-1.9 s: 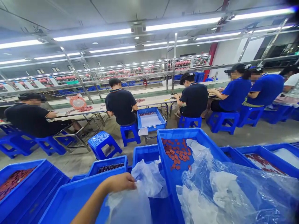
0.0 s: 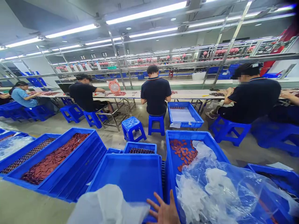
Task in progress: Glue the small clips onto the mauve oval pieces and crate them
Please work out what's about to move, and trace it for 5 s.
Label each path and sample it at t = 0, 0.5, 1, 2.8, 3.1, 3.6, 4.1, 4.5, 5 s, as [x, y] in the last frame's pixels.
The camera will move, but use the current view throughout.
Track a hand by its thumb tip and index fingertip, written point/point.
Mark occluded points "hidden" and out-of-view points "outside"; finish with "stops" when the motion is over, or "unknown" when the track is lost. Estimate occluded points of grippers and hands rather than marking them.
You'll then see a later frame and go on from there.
white liner sheet: hidden hidden [134, 175] [125, 180] [134, 181] [131, 182] [131, 187] [128, 183] [131, 182]

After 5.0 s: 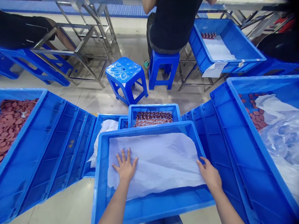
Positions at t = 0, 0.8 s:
white liner sheet: [154, 163] [150, 159]
right hand: [198, 159]/[200, 157] [171, 158]/[172, 150]

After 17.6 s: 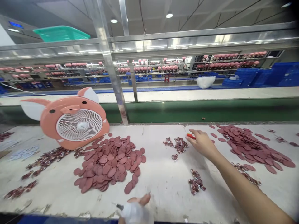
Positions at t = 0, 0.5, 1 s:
translucent glue bottle: hidden [143, 196] [146, 209]
bunch of small metal clips: [177, 146] [172, 145] [181, 167]
right hand: [184, 140]/[185, 137] [169, 144]/[167, 136] [176, 173]/[172, 163]

